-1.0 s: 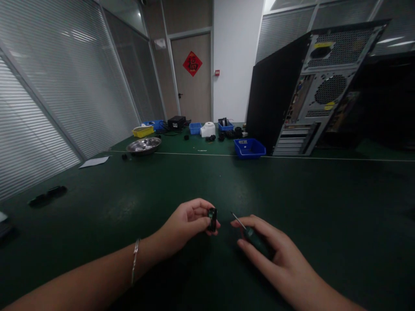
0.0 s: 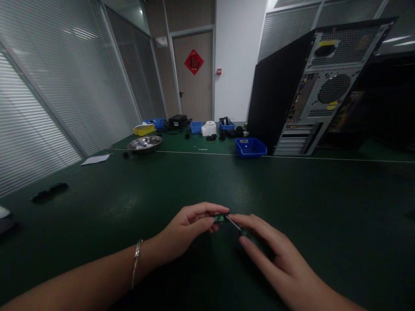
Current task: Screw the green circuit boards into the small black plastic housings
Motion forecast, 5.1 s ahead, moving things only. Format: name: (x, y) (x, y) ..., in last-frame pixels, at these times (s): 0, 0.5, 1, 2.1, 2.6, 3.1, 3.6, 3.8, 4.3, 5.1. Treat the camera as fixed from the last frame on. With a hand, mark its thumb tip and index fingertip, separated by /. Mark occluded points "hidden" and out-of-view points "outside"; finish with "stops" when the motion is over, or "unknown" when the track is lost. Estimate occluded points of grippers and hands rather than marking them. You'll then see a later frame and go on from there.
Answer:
green-handled screwdriver: (246, 235) (250, 238) (251, 240) (251, 243) (251, 244) (251, 244) (250, 240) stops
small black plastic housing: (219, 217) (217, 218) (216, 222) (219, 226) (217, 226) (219, 226) (213, 214) (210, 215) (219, 216) (218, 219)
left hand: (217, 221)/(228, 211) (220, 227)/(228, 214) (222, 232)/(229, 220) (223, 231)/(228, 222) (224, 233)/(229, 223) (224, 235)/(229, 223) (218, 227)/(217, 207) (220, 229)/(222, 214) (221, 227)/(229, 216) (220, 225)/(224, 216)
right hand: (241, 240)/(227, 218) (242, 238)/(225, 217) (241, 240)/(223, 222) (240, 243)/(222, 223) (240, 244)/(222, 226) (240, 244)/(222, 223) (241, 241)/(224, 219) stops

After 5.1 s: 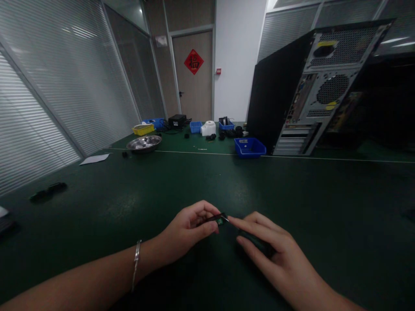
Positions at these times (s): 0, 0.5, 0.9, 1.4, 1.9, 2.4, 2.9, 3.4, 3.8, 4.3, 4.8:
small black plastic housing: (217, 219) (218, 219) (220, 223) (220, 224) (216, 208) (205, 202) (212, 206) (218, 218) (216, 220) (215, 222) (214, 224)
small green circuit board: (219, 221) (218, 220) (218, 223) (218, 223) (214, 208) (204, 203) (210, 207) (217, 220) (216, 220) (216, 222) (216, 225)
left hand: (219, 225)/(223, 216) (217, 218)/(225, 215) (217, 221)/(225, 221) (216, 219)/(225, 219) (210, 204)/(213, 203) (205, 199)/(204, 195) (213, 208)/(220, 208) (217, 220)/(227, 217) (219, 225)/(228, 217) (220, 225)/(230, 220) (217, 224)/(229, 221)

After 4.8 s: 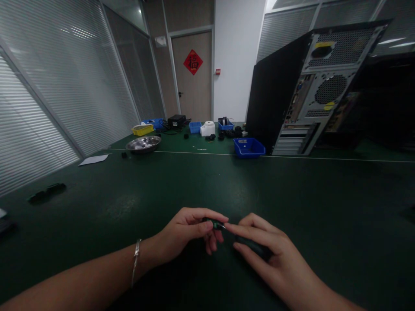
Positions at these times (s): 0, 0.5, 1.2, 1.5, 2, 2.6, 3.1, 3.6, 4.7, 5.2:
green-handled screwdriver: (246, 243) (246, 245) (246, 241) (246, 240) (246, 239) (248, 239) (248, 240) (248, 240) (249, 232) (249, 255)
small black plastic housing: (213, 224) (214, 221) (209, 212) (209, 209) (211, 207) (219, 219) (218, 222) (219, 224) (221, 259) (219, 254)
small green circuit board: (215, 225) (215, 222) (210, 214) (210, 212) (209, 209) (217, 219) (217, 222) (218, 222) (238, 271) (238, 271)
left hand: (216, 224)/(228, 221) (214, 223)/(228, 220) (213, 217)/(215, 208) (211, 218)/(214, 204) (214, 215)/(220, 209) (215, 221)/(228, 215) (216, 220)/(227, 223) (217, 218)/(227, 222) (228, 269)/(230, 253) (227, 288)/(227, 249)

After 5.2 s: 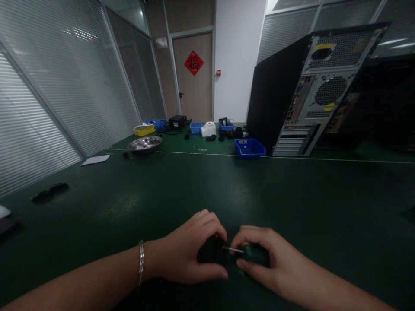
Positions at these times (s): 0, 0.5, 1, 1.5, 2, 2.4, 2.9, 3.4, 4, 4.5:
green-handled screwdriver: (250, 253) (250, 259) (255, 251) (251, 259) (248, 261) (253, 248) (252, 250) (251, 251) (248, 236) (247, 237)
small black plastic housing: (220, 252) (221, 229) (225, 240) (226, 245) (229, 247) (200, 191) (192, 182) (179, 175) (199, 194) (199, 197)
small green circuit board: (239, 269) (238, 266) (234, 245) (231, 248) (232, 249) (198, 192) (189, 182) (178, 175) hidden hidden
left hand: (229, 285)/(228, 247) (224, 248)/(225, 222) (230, 266)/(228, 232) (236, 276)/(232, 242) (230, 259)/(233, 242) (202, 194)/(206, 190) (192, 184)/(196, 179) (180, 176)/(184, 174) (199, 192)/(205, 196) (199, 194)/(202, 204)
right hand: (242, 263)/(232, 258) (251, 282)/(234, 263) (240, 252)/(234, 244) (239, 261)/(232, 252) (233, 262)/(227, 254) (238, 248)/(226, 233) (237, 249)/(229, 251) (237, 251)/(229, 253) (236, 242)/(227, 232) (235, 244)/(226, 234)

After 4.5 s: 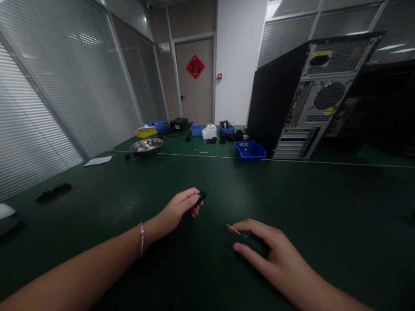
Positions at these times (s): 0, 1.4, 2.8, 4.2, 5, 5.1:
green-handled screwdriver: (247, 238) (243, 238) (243, 243) (244, 240) (242, 251) (242, 251)
small black plastic housing: (200, 199) (214, 223) (215, 231) stops
left hand: (200, 195)/(203, 205) (215, 230)/(223, 218) (218, 237)/(230, 228) (216, 229)/(218, 222) (218, 230)/(219, 227) (218, 231)/(219, 227)
right hand: (235, 245)/(227, 235) (236, 241)/(225, 226) (236, 248)/(223, 233) (238, 244)/(225, 227) (237, 255)/(220, 236) (236, 255)/(220, 236)

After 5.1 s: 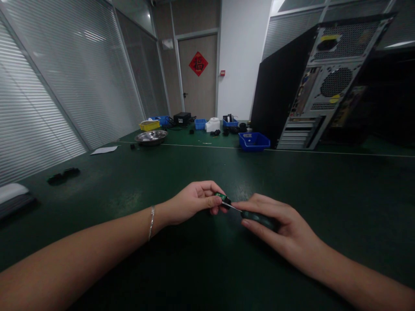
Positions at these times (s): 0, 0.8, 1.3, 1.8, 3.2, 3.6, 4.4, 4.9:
green-handled screwdriver: (250, 216) (251, 209) (245, 217) (250, 211) (252, 203) (254, 204) (248, 220) (257, 202)
small black plastic housing: (224, 200) (223, 198) (219, 192) (224, 196) (227, 217) (227, 230) (227, 215) (231, 209)
small green circuit board: (221, 197) (220, 195) (216, 190) (222, 197) (229, 213) (232, 230) (235, 229) (246, 210)
left hand: (225, 200)/(226, 199) (223, 200)/(229, 187) (220, 196)/(219, 183) (220, 197)/(231, 192) (229, 210)/(236, 213) (234, 227)/(243, 227) (233, 236)/(234, 213) (230, 210)/(235, 208)
right hand: (243, 221)/(227, 204) (244, 213)/(231, 199) (240, 220)/(226, 208) (245, 214)/(231, 201) (246, 207)/(236, 196) (247, 207)/(236, 196) (240, 239)/(236, 227) (249, 208)/(245, 214)

